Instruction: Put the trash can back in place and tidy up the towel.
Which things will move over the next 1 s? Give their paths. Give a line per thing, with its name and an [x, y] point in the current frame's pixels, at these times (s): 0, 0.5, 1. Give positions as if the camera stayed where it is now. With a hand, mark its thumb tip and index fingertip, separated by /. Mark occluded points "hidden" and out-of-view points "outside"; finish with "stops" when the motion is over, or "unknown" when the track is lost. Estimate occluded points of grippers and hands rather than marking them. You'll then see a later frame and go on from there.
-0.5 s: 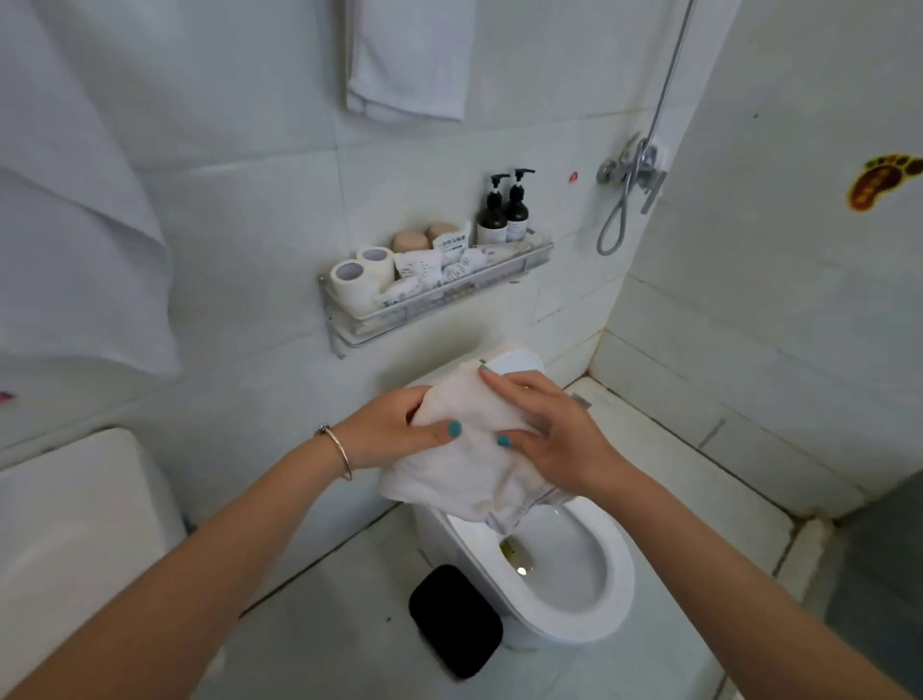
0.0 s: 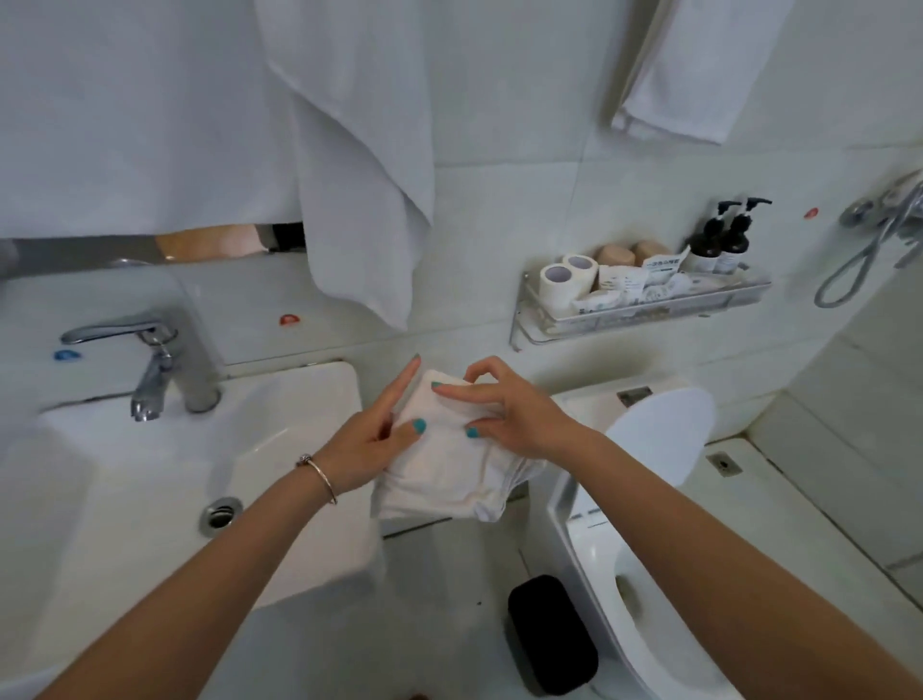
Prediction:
folded white towel: [450, 453] [345, 424] [351, 434]
left hand: [427, 418]/[419, 355] [305, 412]/[318, 380] [351, 450]/[329, 397]
right hand: [469, 428]/[437, 384] [345, 398]/[325, 358] [351, 452]/[366, 391]

